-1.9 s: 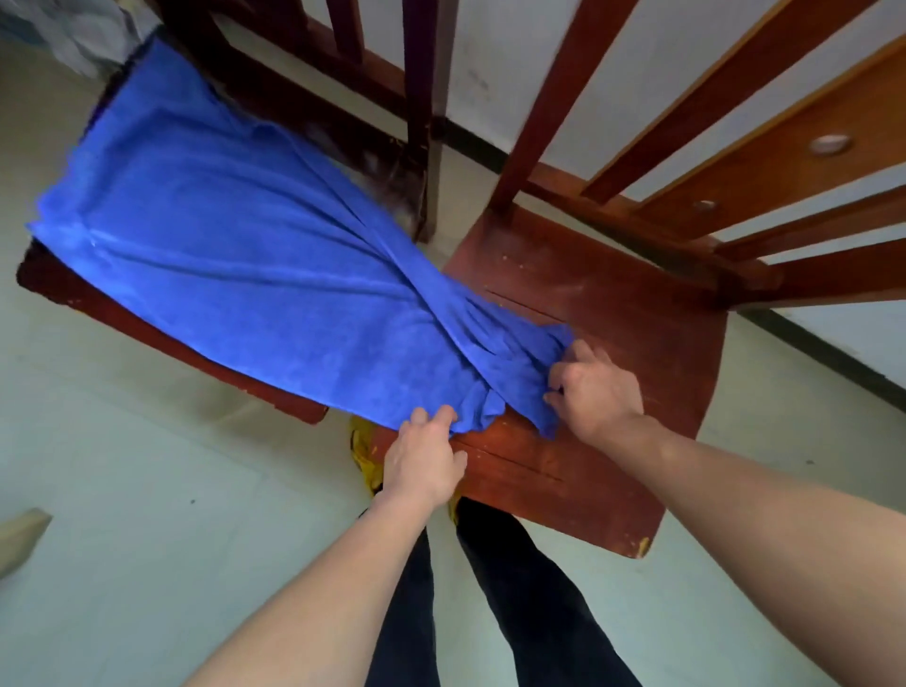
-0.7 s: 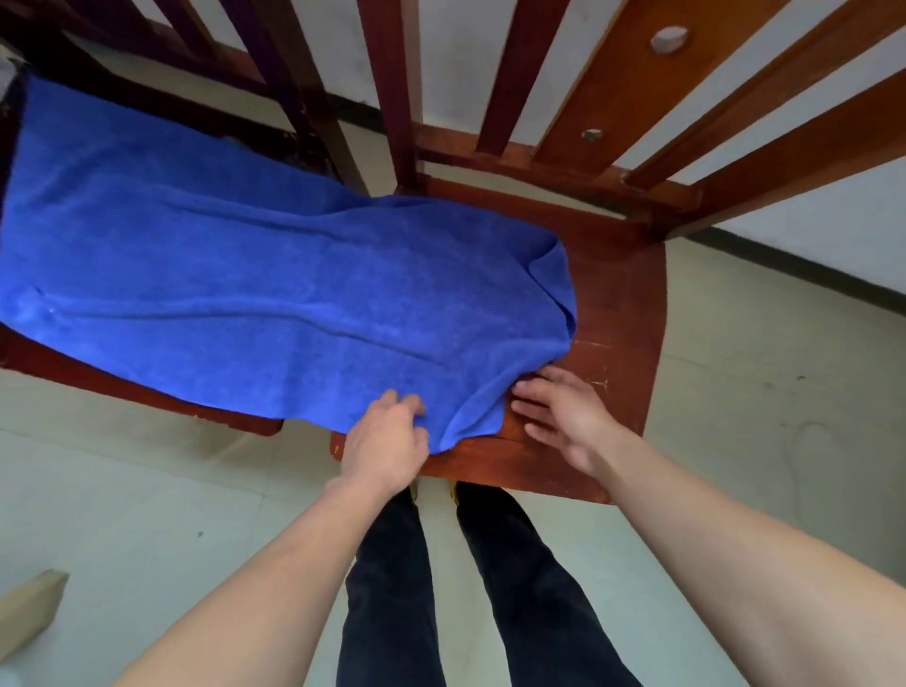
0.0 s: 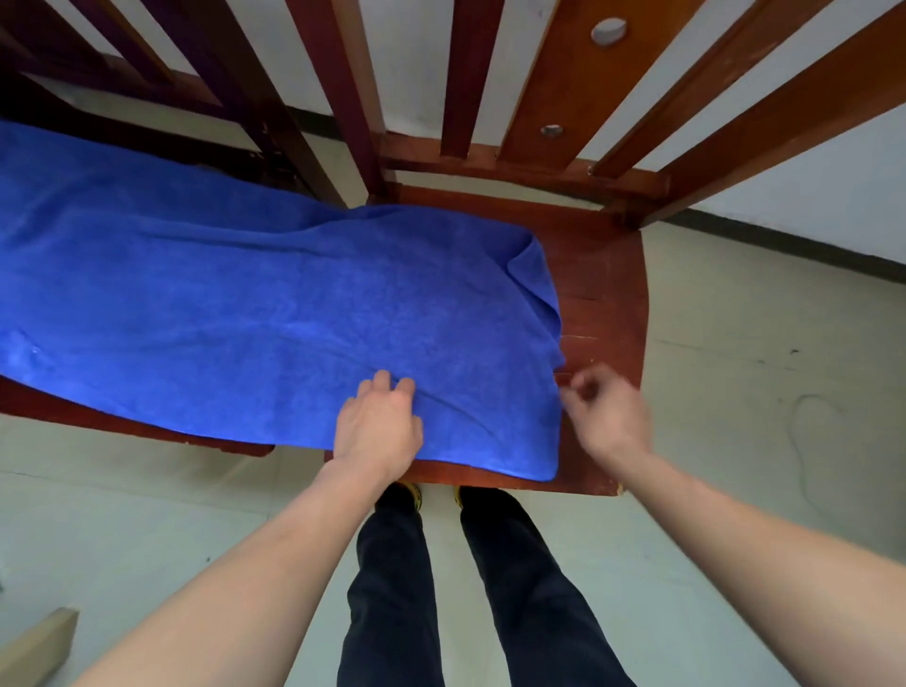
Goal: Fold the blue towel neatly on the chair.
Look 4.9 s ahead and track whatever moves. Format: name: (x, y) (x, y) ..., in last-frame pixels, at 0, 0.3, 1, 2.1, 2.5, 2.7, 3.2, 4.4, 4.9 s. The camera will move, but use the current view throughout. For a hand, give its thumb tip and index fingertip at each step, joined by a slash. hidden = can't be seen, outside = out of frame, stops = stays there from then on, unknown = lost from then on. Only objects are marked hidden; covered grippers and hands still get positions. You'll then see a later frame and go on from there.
blue towel: (269, 312) (272, 316) (292, 313) (315, 318) (268, 312) (199, 331) outside (62, 268) (67, 277)
left hand: (408, 409)/(405, 386) (434, 400)/(436, 372) (534, 453)/(531, 443) (511, 522)/(524, 509) (450, 455)/(460, 456) (330, 497)/(309, 537) outside/(10, 513) outside outside
right hand: (563, 391)/(574, 392) (570, 265)/(576, 261) (612, 251)/(604, 267) (582, 273)/(597, 256) (566, 222)/(559, 199) (468, 131)/(461, 123) (167, 120)/(170, 100) outside outside/(5, 108)

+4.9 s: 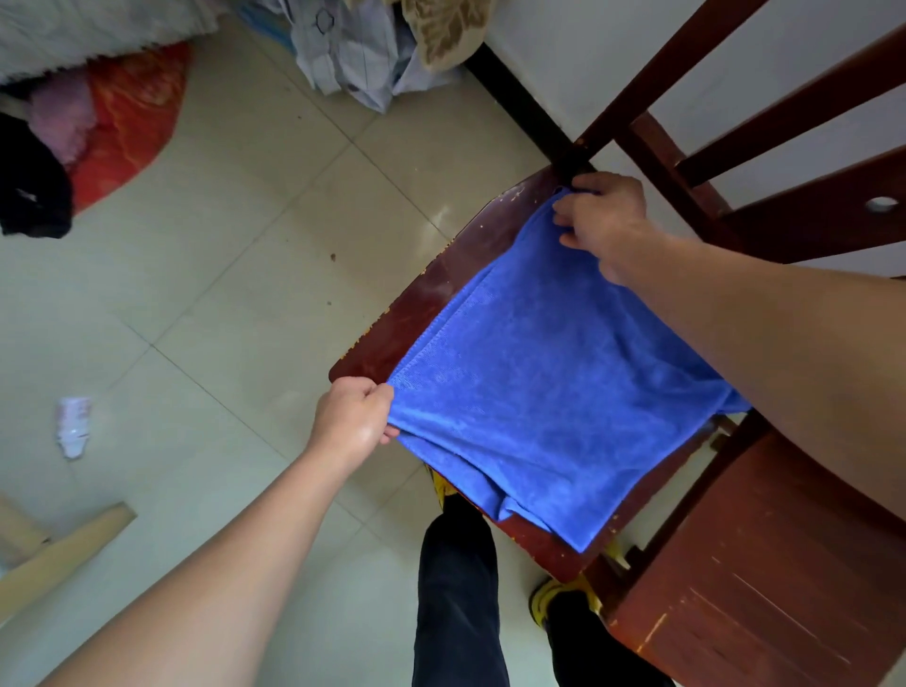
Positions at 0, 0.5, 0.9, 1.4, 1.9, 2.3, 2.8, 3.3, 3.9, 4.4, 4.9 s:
blue towel: (552, 368) (537, 360) (523, 374) (569, 419) (581, 464) (578, 454) (580, 468) (602, 484) (558, 434) (560, 422) (576, 429)
left hand: (379, 395)/(385, 418) (358, 387)/(355, 387) (484, 477)/(467, 514) (515, 559)/(516, 579) (509, 588)/(492, 575) (556, 633)/(535, 580) (545, 653)/(514, 629) (464, 603)/(466, 603) (417, 418)/(420, 401) (463, 428)/(437, 395) (496, 512)/(483, 503)
right hand: (559, 207)/(571, 181) (664, 327)/(688, 287) (677, 381)/(694, 377) (761, 379)/(752, 384) (760, 393)/(753, 391) (748, 456)/(744, 439) (757, 502)/(764, 476) (776, 410)/(789, 430) (651, 309)/(645, 301) (683, 373)/(685, 379) (675, 389)/(684, 386)

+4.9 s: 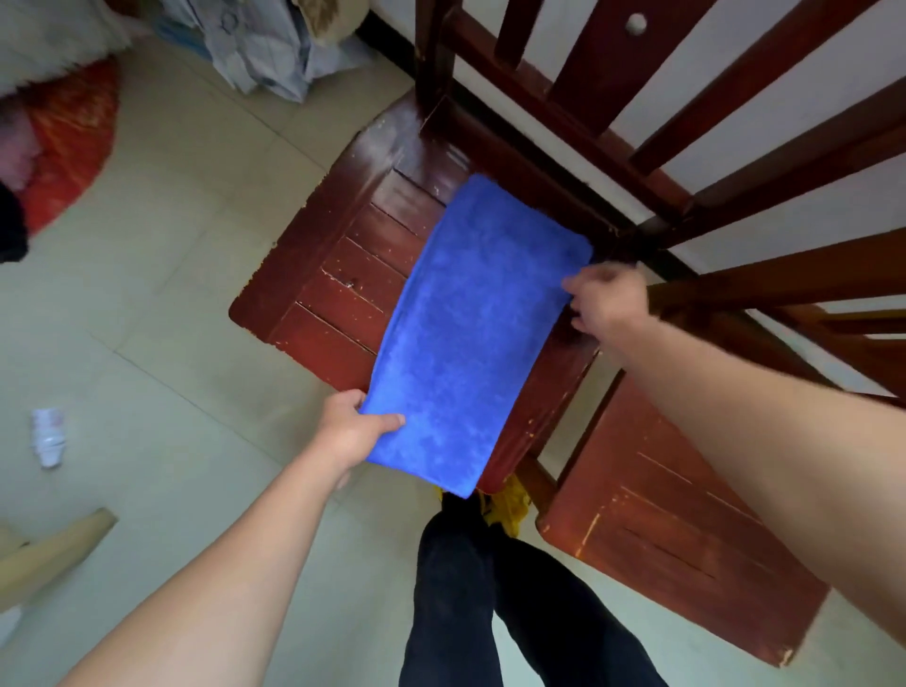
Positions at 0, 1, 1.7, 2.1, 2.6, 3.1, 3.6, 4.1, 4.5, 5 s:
blue towel: (470, 333) (470, 354) (485, 315) (485, 316) (484, 314) (486, 316) (464, 294) (423, 301) (430, 314) (433, 313)
left hand: (402, 422)/(390, 416) (383, 402)/(395, 394) (422, 223)/(432, 208) (440, 270)/(462, 238) (420, 341)/(428, 326) (459, 358)/(497, 250) (435, 228)/(447, 224) (433, 250)/(415, 245) (417, 256)/(454, 255) (417, 282)/(468, 264)
right hand: (559, 281)/(570, 279) (542, 434)/(530, 426) (599, 277)/(595, 265) (560, 270)/(564, 255) (565, 368)/(567, 368) (508, 344)/(529, 348) (491, 331)/(517, 301) (354, 341)/(395, 312) (378, 397)/(376, 376) (410, 350)/(427, 354)

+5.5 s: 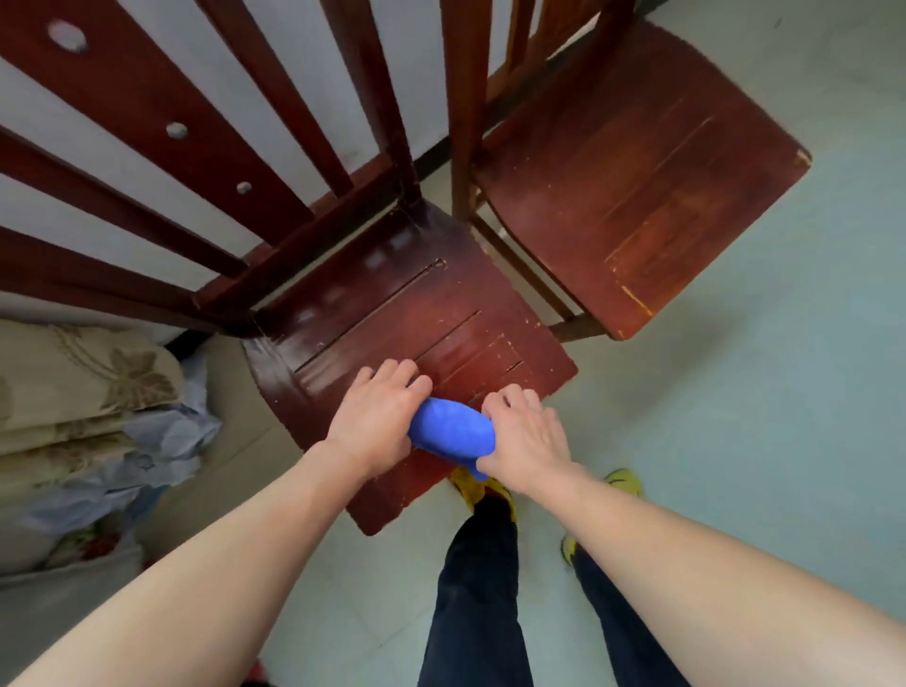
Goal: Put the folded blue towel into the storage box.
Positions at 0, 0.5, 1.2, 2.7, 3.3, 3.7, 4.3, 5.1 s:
blue towel: (453, 431) outside hidden hidden hidden hidden hidden hidden
left hand: (402, 431)/(418, 401) outside/(882, 593) unknown
right hand: (486, 453)/(488, 416) outside unknown

